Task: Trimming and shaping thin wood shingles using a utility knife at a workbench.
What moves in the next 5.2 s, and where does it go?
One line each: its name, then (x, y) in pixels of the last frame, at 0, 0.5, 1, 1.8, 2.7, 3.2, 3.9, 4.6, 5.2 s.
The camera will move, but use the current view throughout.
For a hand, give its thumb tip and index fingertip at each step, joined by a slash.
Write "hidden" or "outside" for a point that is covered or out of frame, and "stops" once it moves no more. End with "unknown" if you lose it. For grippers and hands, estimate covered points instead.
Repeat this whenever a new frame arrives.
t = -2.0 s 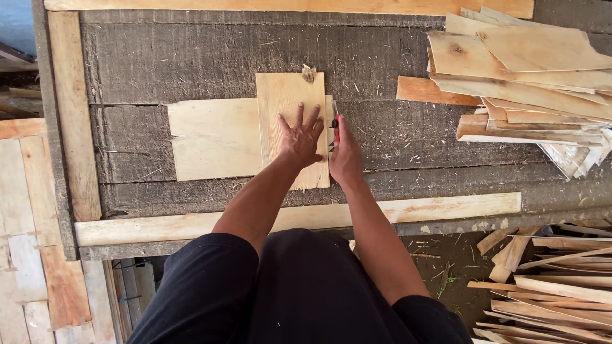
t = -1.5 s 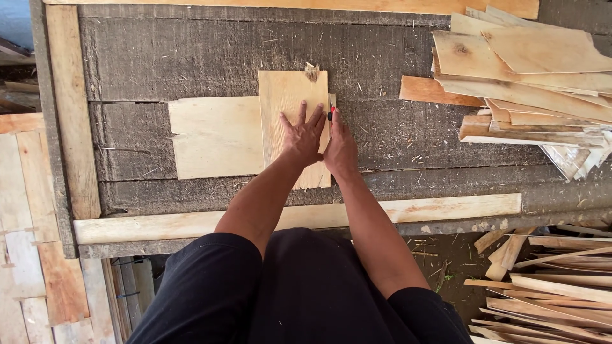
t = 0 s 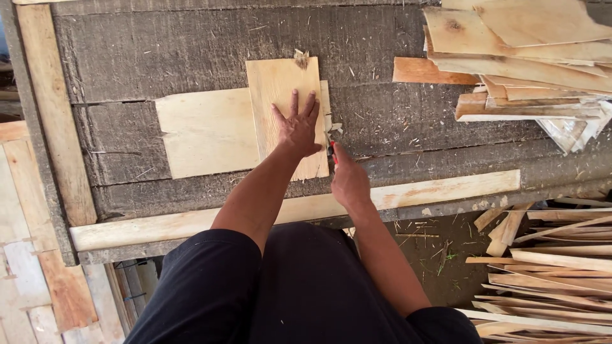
red utility knife: (333, 153) (339, 138) (332, 135) (329, 158) (335, 178) (330, 105) (325, 109) (328, 137) (330, 162)
right hand: (337, 168)/(337, 143) (344, 155)/(345, 130) (337, 156)/(337, 129) (333, 179)/(335, 151) (341, 201)/(341, 175) (333, 121)/(337, 95) (333, 129)/(330, 101) (334, 155)/(331, 130) (332, 187)/(335, 159)

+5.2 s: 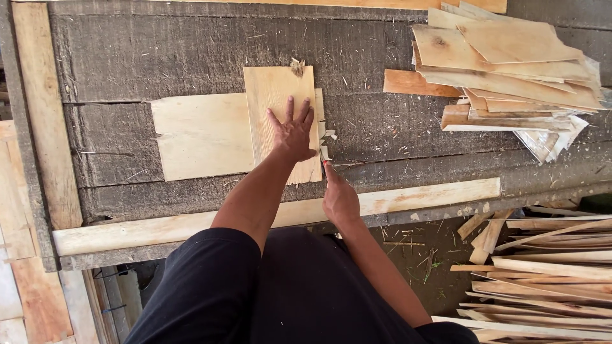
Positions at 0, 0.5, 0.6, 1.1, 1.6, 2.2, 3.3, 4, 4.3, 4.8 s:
red utility knife: (326, 164) (329, 176) (331, 174) (325, 103) (322, 111) (326, 144) (340, 168) (320, 104) (323, 123) (328, 160)
right hand: (328, 188)/(330, 162) (336, 202)/(334, 174) (340, 198)/(335, 172) (332, 120)/(334, 96) (330, 127)/(327, 102) (332, 156)/(329, 133) (345, 183)/(340, 160) (324, 118)/(326, 96) (330, 142)/(325, 116) (332, 173)/(331, 152)

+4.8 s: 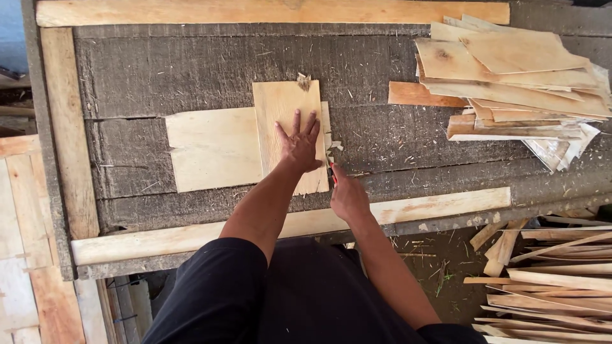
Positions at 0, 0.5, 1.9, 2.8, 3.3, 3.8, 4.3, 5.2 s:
red utility knife: (333, 172) (338, 190) (330, 160) (345, 155) (331, 148) (333, 165) (347, 182) (333, 171)
small rectangular wood chip: hidden hidden hidden (332, 169) (335, 169) (338, 170) (342, 170) (345, 170)
right hand: (336, 184)/(336, 163) (342, 203)/(342, 182) (336, 178)/(332, 151) (341, 172)/(341, 148) (334, 166)/(336, 140) (337, 182)/(334, 156) (347, 194)/(352, 170) (334, 187)/(335, 163)

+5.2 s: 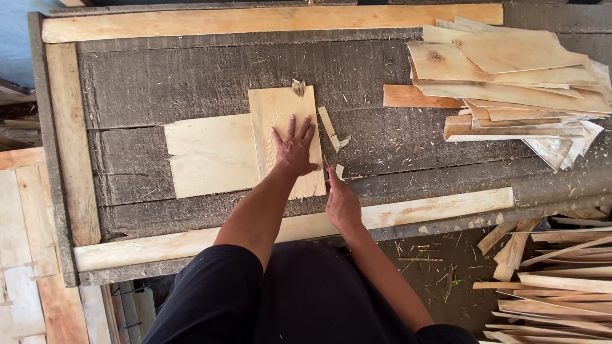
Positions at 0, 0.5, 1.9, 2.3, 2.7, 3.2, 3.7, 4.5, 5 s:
red utility knife: (329, 173) (362, 181) (392, 168) stops
short tan shingle with a knot: (287, 142) (287, 142) (287, 142) (287, 142) (287, 142) (291, 141) (261, 156) (122, 181) (181, 163)
narrow wood offcut strip: (326, 122) (326, 122) (326, 122) (326, 122) (326, 122) (326, 122) (326, 122) (341, 125) (342, 130)
left hand: (319, 171)/(311, 124) (319, 171)/(311, 125) (256, 217)/(224, 201) (246, 225)/(214, 212) (264, 201)/(253, 196) (265, 188)/(259, 187) (229, 199)/(223, 194) (158, 239)/(149, 233) (192, 222)/(185, 217)
right hand: (331, 190)/(332, 165) (357, 193)/(362, 170) (340, 134)/(350, 129) (346, 134)/(350, 133) (336, 153)/(334, 150) (351, 157)/(348, 157) (342, 173)/(350, 166) (339, 133)/(347, 128) (344, 135)/(350, 130)

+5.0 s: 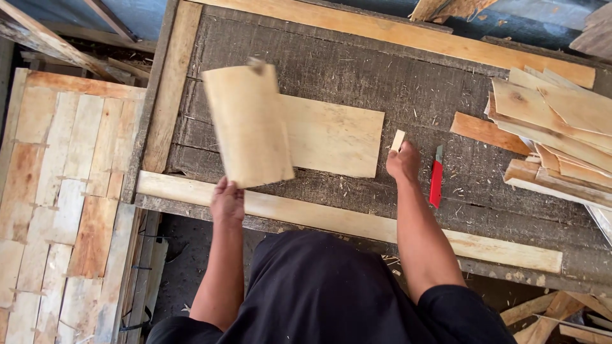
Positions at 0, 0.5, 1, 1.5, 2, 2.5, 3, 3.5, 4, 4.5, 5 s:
short tan shingle with a knot: (248, 124) (352, 141) (358, 142) (358, 143) (354, 142) (359, 144) (425, 155) stops
long pale wood shingle: (320, 135) (320, 135) (320, 135) (320, 135) (299, 129) (289, 120) (267, 107) (368, 101) (375, 175) (351, 160) (312, 149)
narrow wood offcut strip: (398, 140) (499, 276) (473, 309) hidden hidden hidden hidden hidden hidden hidden hidden
left hand: (233, 181)/(228, 175) (307, 171)/(307, 166) (310, 174)/(310, 175) (305, 176)/(306, 175) (282, 162)/(287, 163) (284, 150)/(285, 147) (243, 140)/(246, 142) (329, 148)/(332, 137) (304, 170)/(301, 156) (276, 157)/(277, 152) (245, 157)/(244, 152)
right hand: (393, 152)/(400, 149) (478, 260)/(481, 263) (467, 296)/(457, 305) (427, 214)/(429, 209) (365, 193)/(381, 185) (374, 190)/(376, 188) (429, 202)/(433, 198) (389, 193)/(401, 141) (441, 209)/(443, 201) (419, 187)/(421, 182) (428, 188)/(432, 180)

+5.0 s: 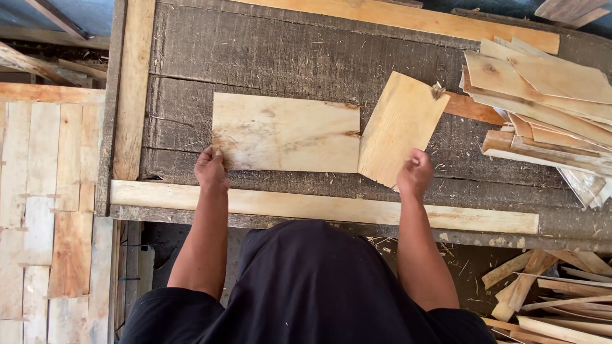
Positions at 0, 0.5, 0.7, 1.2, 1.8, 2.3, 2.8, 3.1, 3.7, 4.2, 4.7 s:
red utility knife: (420, 161) (422, 164) (425, 160) (434, 167) (363, 150) (334, 138) (331, 137) (335, 153) (332, 105) (332, 104) (334, 98)
long pale wood shingle: (286, 134) (282, 129) (284, 129) (252, 122) (260, 120) stops
left hand: (218, 150)/(216, 145) (189, 145)/(211, 144) (199, 147)/(212, 146) (181, 147)/(177, 141) (197, 138)/(178, 127) (318, 156)/(327, 132) (320, 152)/(329, 131) (320, 153)/(328, 131) (319, 163)/(326, 128) stops
right hand: (406, 159)/(409, 150) (419, 172)/(429, 160) (419, 172)/(431, 161) (424, 181)/(433, 178) (361, 159)/(364, 154) (335, 161)/(344, 133) (332, 163)/(342, 135) (337, 174)/(345, 147) (335, 128)/(344, 100) stops

